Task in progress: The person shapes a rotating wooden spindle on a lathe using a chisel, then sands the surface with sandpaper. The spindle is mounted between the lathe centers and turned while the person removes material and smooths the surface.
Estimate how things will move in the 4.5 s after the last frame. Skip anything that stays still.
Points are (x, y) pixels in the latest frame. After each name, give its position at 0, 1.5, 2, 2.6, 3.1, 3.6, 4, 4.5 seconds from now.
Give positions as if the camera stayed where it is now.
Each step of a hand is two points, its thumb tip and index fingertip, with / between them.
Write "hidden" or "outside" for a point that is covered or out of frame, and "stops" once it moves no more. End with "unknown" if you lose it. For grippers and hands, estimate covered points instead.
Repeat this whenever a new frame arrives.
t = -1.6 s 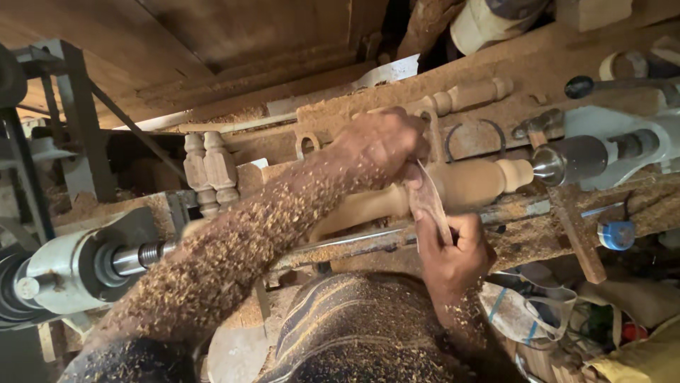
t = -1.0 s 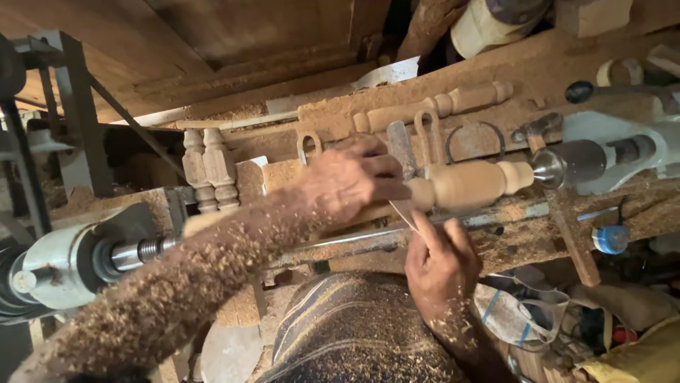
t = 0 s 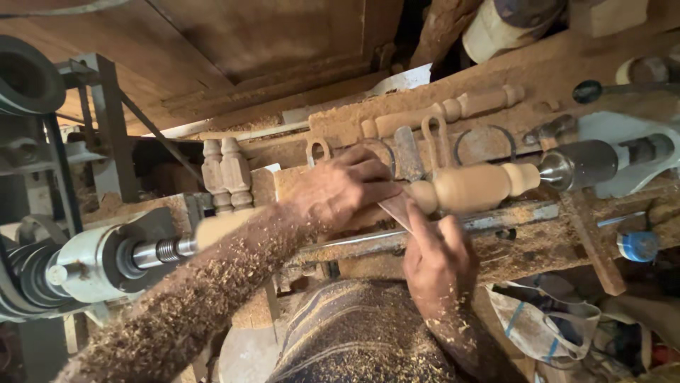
folded sandpaper strip: (396, 207) (458, 191) (419, 205) (443, 212) (427, 210) (448, 201) (418, 201) (438, 205)
left hand: (388, 201)/(386, 183) (455, 161)/(460, 154) (391, 193)/(403, 187) (437, 200)/(442, 184) (414, 192)/(429, 178) (426, 174)/(472, 160) (395, 187)/(419, 177) (383, 170)/(394, 172)
right hand: (410, 228)/(417, 203) (453, 219)/(461, 202) (434, 219)/(434, 204) (443, 230)/(452, 208) (433, 243)/(447, 207) (460, 229)/(466, 213) (431, 222)/(429, 198) (444, 238)/(441, 218)

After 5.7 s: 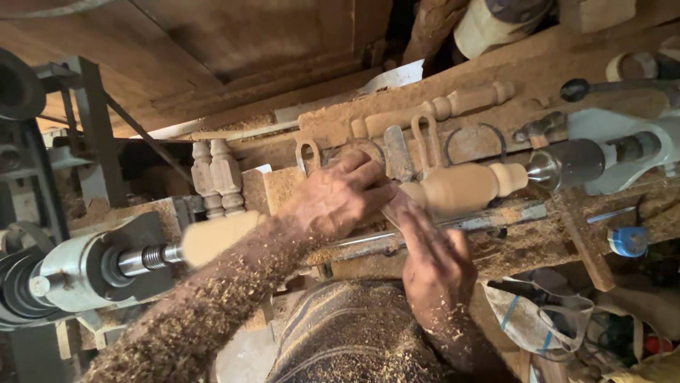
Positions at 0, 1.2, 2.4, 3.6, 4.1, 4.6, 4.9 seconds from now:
folded sandpaper strip: (395, 204) (423, 190) (415, 197) (320, 201) (347, 184) (311, 202) (334, 188)
left hand: (379, 195)/(385, 184) (419, 183)/(422, 168) (397, 176)/(412, 180) (318, 190)/(321, 171) (345, 180)/(347, 156) (309, 199)/(322, 176) (334, 178)/(345, 159)
right hand: (419, 232)/(408, 211) (425, 216)/(431, 205) (430, 224)/(430, 198) (326, 232)/(325, 213) (347, 219)/(357, 202) (313, 244)/(309, 221) (338, 224)/(340, 212)

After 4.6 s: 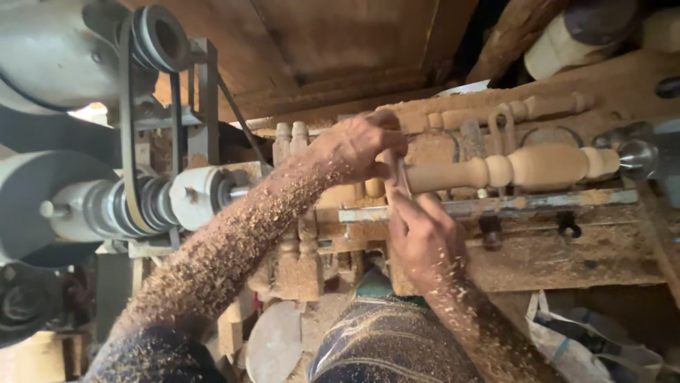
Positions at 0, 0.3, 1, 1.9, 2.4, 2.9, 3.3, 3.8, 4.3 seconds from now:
folded sandpaper strip: (396, 173) (415, 168) (419, 157) (437, 174) (400, 171) (451, 173) (453, 174) (438, 171) (453, 168)
left hand: (392, 173)/(407, 153) (415, 160)/(428, 143) (413, 160)/(416, 140) (433, 172)/(440, 154) (400, 175)/(402, 154) (445, 173)/(436, 139) (448, 173)/(439, 143) (432, 173)/(425, 151) (443, 168)/(434, 142)
right hand: (396, 209)/(396, 187) (415, 200)/(419, 189) (417, 191)/(424, 173) (438, 206)/(443, 200) (411, 212)/(417, 198) (456, 207)/(465, 184) (453, 205)/(461, 186) (438, 207)/(447, 189) (452, 207)/(460, 184)

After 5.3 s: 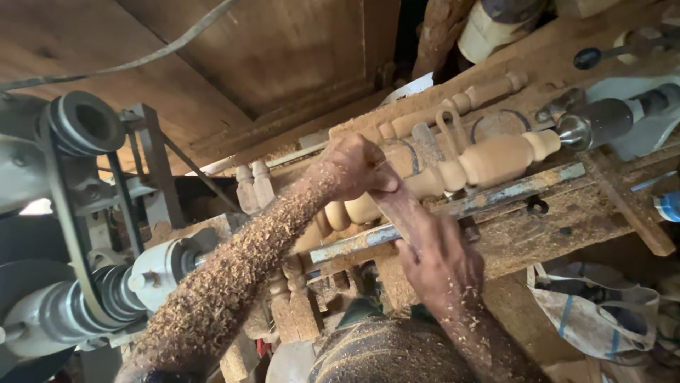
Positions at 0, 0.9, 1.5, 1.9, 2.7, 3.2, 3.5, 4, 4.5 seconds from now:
folded sandpaper strip: (395, 202) (416, 179) (360, 186) (397, 178) (357, 187) (456, 182) (453, 185) (425, 200) (434, 199)
left hand: (393, 188)/(390, 170) (416, 188)/(410, 170) (356, 191)/(359, 183) (402, 187)/(397, 175) (361, 190)/(357, 178) (432, 161)/(438, 154) (426, 203)/(437, 199) (398, 201)/(411, 186) (419, 199)/(434, 175)
right hand: (398, 247)/(417, 209) (423, 225)/(423, 200) (375, 230)/(370, 199) (411, 214)/(405, 190) (368, 224)/(364, 200) (469, 206)/(475, 188) (465, 209)/(469, 181) (436, 213)/(428, 188) (443, 219)/(442, 187)

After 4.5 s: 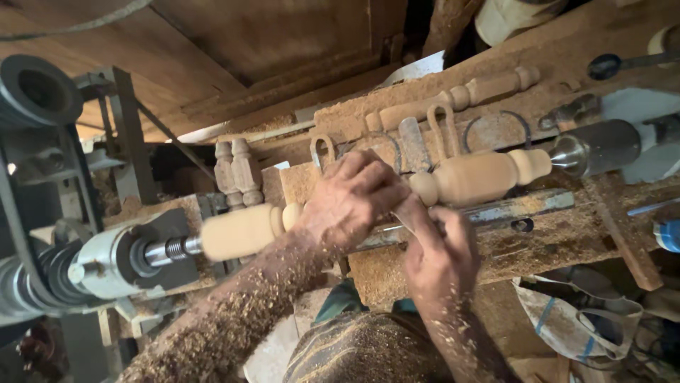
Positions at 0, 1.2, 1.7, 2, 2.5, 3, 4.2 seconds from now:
folded sandpaper strip: (407, 207) (382, 199) (379, 199) (415, 200) (403, 199) (429, 189) (354, 207)
left hand: (391, 206)/(409, 183) (385, 221)/(399, 194) (388, 227)/(389, 191) (405, 205)/(410, 183) (391, 214)/(406, 191) (399, 161)/(417, 156) (332, 181)/(323, 169)
right hand: (416, 227)/(415, 197) (414, 236)/(406, 204) (405, 228)/(396, 197) (421, 221)/(416, 191) (418, 230)/(410, 198) (426, 210)/(428, 192) (363, 225)/(372, 225)

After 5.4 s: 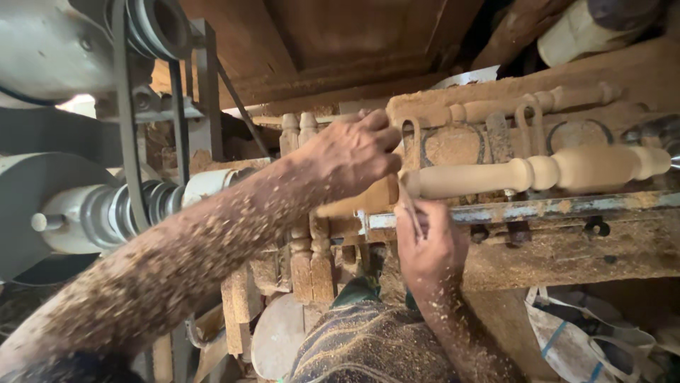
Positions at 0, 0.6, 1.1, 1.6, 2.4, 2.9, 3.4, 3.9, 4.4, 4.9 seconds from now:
folded sandpaper strip: (407, 202) (424, 182) (423, 180) (402, 199) (377, 187) (366, 191) (411, 184) (420, 183) (418, 178) (395, 198)
left hand: (374, 164)/(382, 164) (417, 161)/(412, 141) (395, 153)/(413, 156) (374, 180)/(388, 175) (355, 174)/(369, 167) (345, 178)/(361, 168) (410, 148)/(400, 142) (416, 154)/(415, 140) (407, 152)/(408, 139) (374, 180)/(380, 177)
right hand: (402, 208)/(414, 198) (419, 193)/(434, 194) (431, 198)/(434, 187) (421, 213)/(409, 187) (407, 211)/(396, 190) (397, 212)/(393, 183) (405, 201)/(418, 199) (409, 196)/(422, 201) (411, 193)/(427, 200) (406, 212)/(404, 193)

